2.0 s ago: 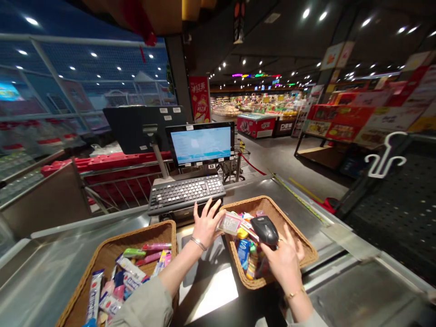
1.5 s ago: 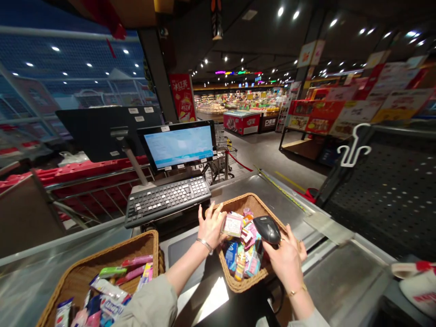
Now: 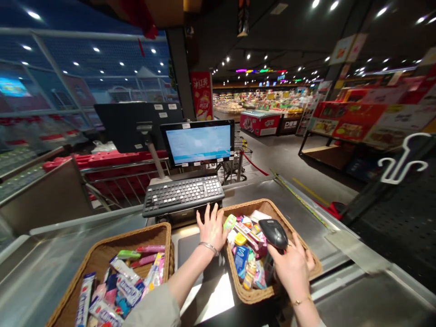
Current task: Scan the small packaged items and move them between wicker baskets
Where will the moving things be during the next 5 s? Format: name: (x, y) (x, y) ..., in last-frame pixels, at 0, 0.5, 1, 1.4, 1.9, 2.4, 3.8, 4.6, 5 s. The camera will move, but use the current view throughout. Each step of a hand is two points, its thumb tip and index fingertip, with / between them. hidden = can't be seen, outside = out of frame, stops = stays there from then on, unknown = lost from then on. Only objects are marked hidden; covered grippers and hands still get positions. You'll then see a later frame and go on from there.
black handheld barcode scanner: (274, 233) (235, 230) (204, 237) (198, 240) (205, 240) (212, 241) (194, 249) (194, 252) (194, 254)
pink candy tube with green end: (151, 249) (151, 249) (151, 249) (151, 249) (153, 253) (157, 254) (149, 248) (165, 242) (167, 241)
left hand: (229, 227)/(224, 211) (192, 244)/(186, 225) (152, 261)/(146, 244) (138, 268)/(134, 252) (142, 258)/(147, 249) (144, 256)/(147, 257) (137, 257)/(139, 251) (153, 250)/(154, 245) (155, 249)/(155, 244)
right hand: (269, 242)/(273, 239) (231, 240)/(236, 236) (200, 248)/(207, 244) (194, 251)/(200, 248) (202, 252)/(208, 249) (209, 252)/(216, 250) (196, 264)/(194, 255) stops

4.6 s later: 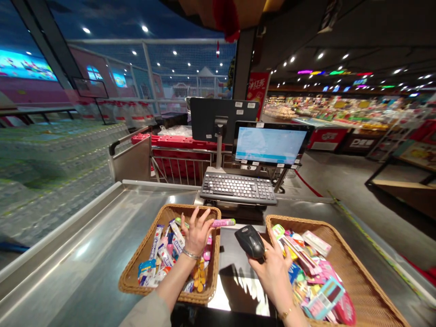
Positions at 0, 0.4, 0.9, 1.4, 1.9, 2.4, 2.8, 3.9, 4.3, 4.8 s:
black handheld barcode scanner: (250, 243) (251, 244) (249, 243) (253, 242) (265, 243) (283, 249) (300, 253) (393, 300) (405, 308) (372, 282)
pink candy tube with green end: (222, 223) (224, 222) (223, 221) (226, 221) (238, 222) (255, 226) (269, 232) (323, 259) (336, 265) hidden
left hand: (213, 225)/(214, 221) (215, 225)/(215, 220) (214, 224)/(215, 220) (217, 223)/(217, 218) (227, 223)/(228, 218) (242, 224)/(242, 220) (257, 228)/(257, 224) (308, 251)/(308, 247) (326, 267)/(320, 257) (308, 248)/(304, 234)
right hand: (254, 257)/(250, 246) (254, 256)/(249, 246) (254, 257)/(248, 250) (257, 255)/(251, 246) (266, 257)/(264, 251) (282, 260)/(281, 248) (297, 264)/(297, 256) (385, 305)/(380, 305) (393, 311)/(390, 314) (368, 287)/(363, 284)

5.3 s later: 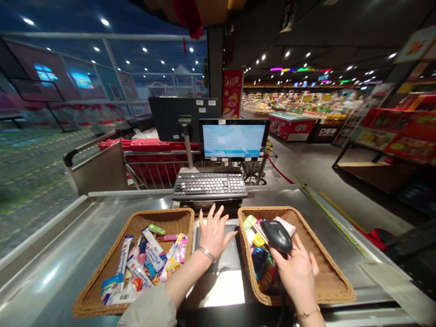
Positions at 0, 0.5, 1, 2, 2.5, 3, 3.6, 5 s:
black handheld barcode scanner: (277, 236) (239, 229) (225, 227) (226, 229) (221, 232) (221, 235) (217, 242) (215, 241)
lime green candy tin: (157, 230) (157, 230) (157, 231) (159, 234) (167, 229) (181, 225) (194, 223) (197, 219)
left hand: (236, 231)/(229, 217) (188, 231)/(185, 220) (155, 232)/(159, 221) (152, 228)/(155, 230) (156, 232)/(159, 229) (172, 228)/(173, 226) (185, 229)/(186, 225) (188, 225)/(189, 222)
right hand: (272, 245)/(275, 243) (234, 239)/(239, 235) (222, 235)/(226, 233) (222, 239)/(227, 235) (218, 241)/(221, 241) (219, 247)/(220, 245) (218, 255)/(215, 249) (217, 255)/(214, 250)

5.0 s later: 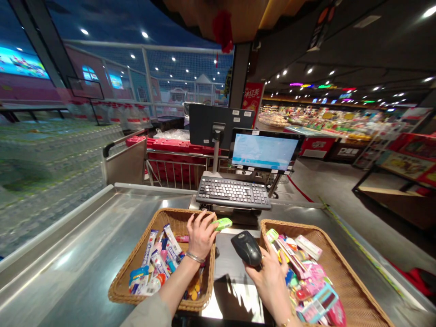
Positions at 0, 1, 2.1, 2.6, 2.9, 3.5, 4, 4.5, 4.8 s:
black handheld barcode scanner: (247, 249) (266, 249) (322, 268) (353, 287) (372, 299) (383, 310) (363, 289) (305, 254) (280, 246)
lime green candy tin: (223, 223) (240, 223) (292, 241) (309, 261) (312, 269) (319, 272) (317, 277) stops
left hand: (217, 228)/(219, 225) (236, 226)/(237, 222) (288, 243)/(290, 241) (306, 261)/(308, 258) (313, 270)/(313, 267) (318, 279)/(320, 279) (317, 271)/(316, 256) (277, 254)/(273, 238) (244, 246)/(243, 233)
right hand: (250, 263)/(245, 258) (268, 264)/(265, 258) (319, 280)/(319, 270) (351, 297)/(347, 292) (367, 307)/(362, 301) (374, 317)/(373, 310) (357, 293)/(354, 292) (302, 263)/(302, 258) (277, 255)/(277, 249)

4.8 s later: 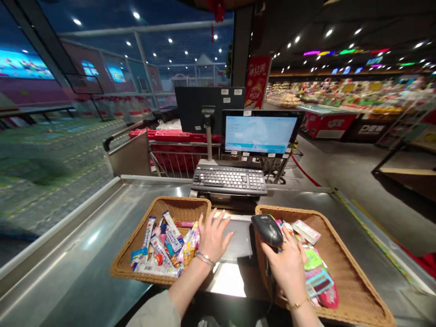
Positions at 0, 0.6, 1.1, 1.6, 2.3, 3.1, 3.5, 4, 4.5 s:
black handheld barcode scanner: (268, 231) (241, 227) (239, 227) (242, 230) (238, 232) (238, 235) (239, 235) (237, 234) (234, 233)
pink candy tin: hidden (184, 235) (184, 235) (184, 235) (184, 235) (175, 255) (175, 236) (171, 223) (183, 215)
left hand: (231, 231)/(231, 219) (194, 224)/(197, 215) (190, 237)/(199, 222) (193, 239)/(202, 229) (186, 248)/(197, 239) (190, 253)/(192, 250) (186, 233)/(190, 230) (183, 219)/(187, 216) (196, 214)/(199, 210)
right hand: (263, 240)/(265, 233) (238, 237)/(240, 235) (234, 236)/(237, 234) (236, 238)/(241, 237) (232, 241)/(237, 238) (232, 245)/(237, 240) (234, 246)/(237, 241) (234, 245)/(236, 241) (232, 246)/(232, 240)

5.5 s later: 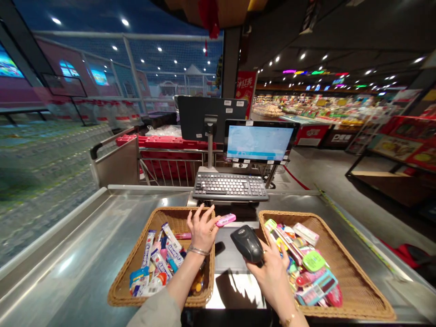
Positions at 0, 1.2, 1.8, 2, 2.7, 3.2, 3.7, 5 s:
black handheld barcode scanner: (247, 245) (255, 246) (275, 246) (283, 248) (320, 259) (352, 273) (383, 289) (380, 280)
pink candy tin: (226, 220) (237, 219) (259, 221) (269, 224) (316, 242) (344, 254) (368, 265) hidden
left hand: (218, 223)/(221, 219) (225, 221)/(229, 217) (240, 222)/(243, 218) (246, 223)/(250, 219) (275, 234)/(280, 230) (295, 246)/(298, 242) (315, 258)/(319, 252) (318, 258)/(325, 251)
right hand: (250, 259)/(247, 248) (258, 261)/(253, 255) (276, 259)/(273, 251) (283, 261)/(280, 252) (317, 271)/(317, 259) (348, 282)/(345, 274) (375, 296)/(374, 295) (371, 286)/(369, 284)

